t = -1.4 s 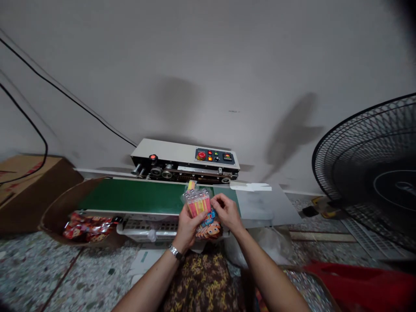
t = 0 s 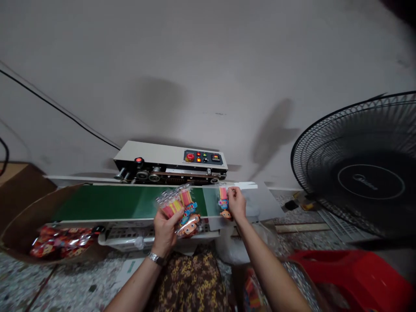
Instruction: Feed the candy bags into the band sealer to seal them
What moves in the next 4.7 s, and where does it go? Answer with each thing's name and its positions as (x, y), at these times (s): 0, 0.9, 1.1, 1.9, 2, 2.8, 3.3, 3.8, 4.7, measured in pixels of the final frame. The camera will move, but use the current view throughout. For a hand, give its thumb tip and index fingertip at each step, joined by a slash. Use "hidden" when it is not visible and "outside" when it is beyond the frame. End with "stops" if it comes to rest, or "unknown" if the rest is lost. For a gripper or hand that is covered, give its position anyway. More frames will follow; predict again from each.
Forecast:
bunch of candy bags: (179, 211) (185, 216) (187, 218) (185, 218) (186, 219) (185, 220) (187, 219) stops
pink striped candy bag: (224, 202) (182, 190) (182, 190) (182, 190) hidden hidden hidden hidden hidden
pink striped candy bag: hidden (191, 208) (197, 206) (201, 196) (201, 196) (201, 196) (201, 196) hidden hidden
pink and yellow candy bag: hidden hidden hidden hidden hidden (230, 197) (199, 195) (199, 195) hidden
left hand: (185, 210)/(177, 204) (189, 215)/(183, 205) (190, 214)/(184, 205) (190, 216)/(184, 207) (191, 217)/(186, 206) (191, 219)/(185, 212) (193, 217)/(188, 209) (195, 217)/(192, 209) (195, 217)/(188, 210)
right hand: (231, 190)/(229, 191) (201, 205)/(199, 201) (209, 199)/(206, 199) (218, 188)/(218, 184) (210, 194)/(207, 192) (236, 188)/(234, 189) (210, 194)/(208, 191) (203, 202)/(200, 200) unknown

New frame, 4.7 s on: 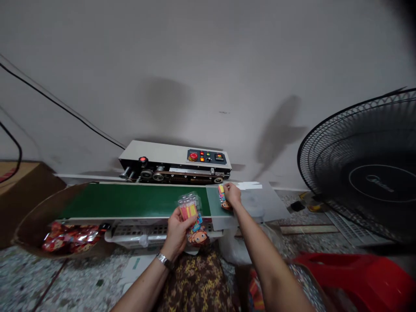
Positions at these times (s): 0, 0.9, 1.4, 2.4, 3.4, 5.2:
pink and yellow candy bag: hidden (226, 199) (220, 194) (132, 194) hidden hidden
yellow striped candy bag: hidden hidden hidden (228, 192) (145, 194) hidden
left hand: (198, 216)/(191, 209) (197, 215)/(194, 210) (198, 214)/(193, 208) (191, 210)/(191, 208) (189, 209)/(189, 208) (188, 246)/(189, 239)

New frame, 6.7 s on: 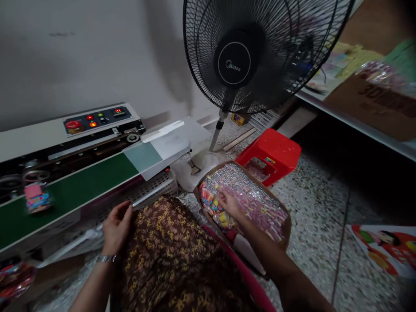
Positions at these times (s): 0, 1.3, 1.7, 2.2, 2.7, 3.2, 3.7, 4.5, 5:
bunch of candy bags: hidden (193, 196) (149, 191) (115, 184) (100, 185) (94, 188) (100, 185) (94, 187) (100, 181)
pink and orange candy bag: hidden hidden hidden hidden (116, 175) (150, 149) (104, 160) stops
yellow candy bag: hidden hidden hidden hidden hidden hidden hidden (137, 156) (49, 187)
left hand: (133, 208)/(130, 203) (200, 198)/(190, 170) (153, 194)/(147, 180) (114, 185)/(110, 177) (103, 183)/(96, 178) (92, 189)/(91, 183) (98, 185)/(93, 179) (94, 186)/(92, 180) (98, 183)/(92, 177)

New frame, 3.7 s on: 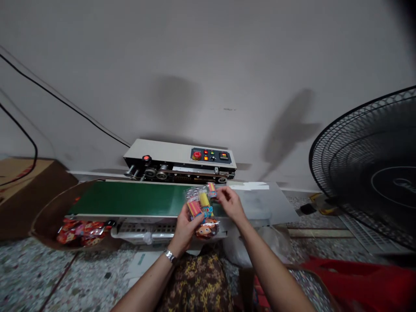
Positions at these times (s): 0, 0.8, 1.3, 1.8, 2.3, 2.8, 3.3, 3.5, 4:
yellow candy bag: hidden (224, 194) (180, 194) (180, 194) hidden hidden hidden hidden hidden
pink candy bag: hidden hidden hidden (234, 194) (195, 189) (195, 189) (195, 189) hidden hidden
pink candy bag: hidden hidden hidden hidden hidden (225, 202) (225, 193) (211, 192) (211, 192)
right hand: (219, 192)/(217, 192) (231, 186)/(230, 187) (218, 197)/(216, 199) (241, 187)/(239, 190) (212, 198)/(211, 200) (232, 191)/(230, 194) (232, 184)/(231, 185) (219, 190)/(217, 189) (238, 189)/(236, 191)

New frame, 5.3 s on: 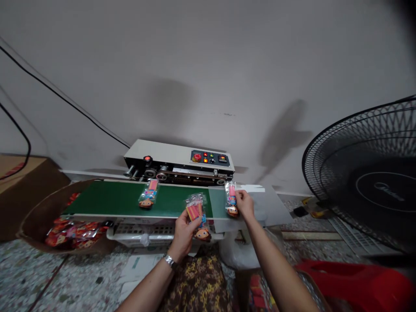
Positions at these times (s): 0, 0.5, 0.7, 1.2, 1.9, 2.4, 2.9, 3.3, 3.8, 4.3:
pink candy bag: hidden (215, 197) (196, 192) (196, 192) hidden hidden hidden hidden hidden hidden
pink striped candy bag: hidden hidden hidden (204, 213) (227, 195) (187, 194) (187, 194) (187, 194) hidden hidden
yellow candy bag: hidden hidden hidden hidden hidden (208, 206) (209, 208) (214, 208) (231, 196) (218, 195)
pink and orange candy bag: hidden hidden hidden hidden hidden (202, 212) (178, 206) (149, 217) (142, 227) (166, 233)
left hand: (202, 217)/(199, 208) (200, 214)/(196, 205) (201, 214)/(197, 204) (200, 216)/(200, 207) (195, 214)/(193, 206) (201, 215)/(199, 208) (200, 212)/(198, 203) (146, 206)/(150, 201) (142, 215)/(131, 197) (165, 216)/(159, 202)

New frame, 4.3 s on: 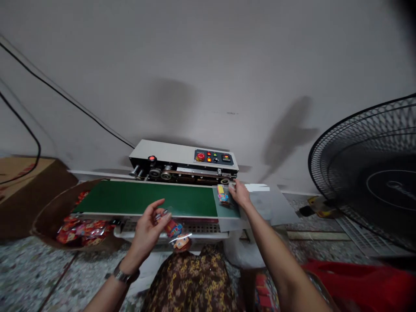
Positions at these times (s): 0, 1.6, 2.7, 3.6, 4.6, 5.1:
pink and orange candy bag: (174, 231) (236, 199) (185, 197) hidden hidden hidden
bunch of candy bags: hidden hidden hidden (277, 293) (235, 246) (209, 211)
left hand: (173, 213)/(166, 200) (199, 225)/(199, 219) (215, 265)/(210, 252) (214, 269)/(208, 254) (243, 251)/(238, 237) (214, 212)/(211, 207)
right hand: (231, 188)/(232, 183) (237, 192)/(238, 190) outside/(293, 309) (265, 286)/(269, 276) (248, 228)/(250, 209) (239, 201)/(239, 199)

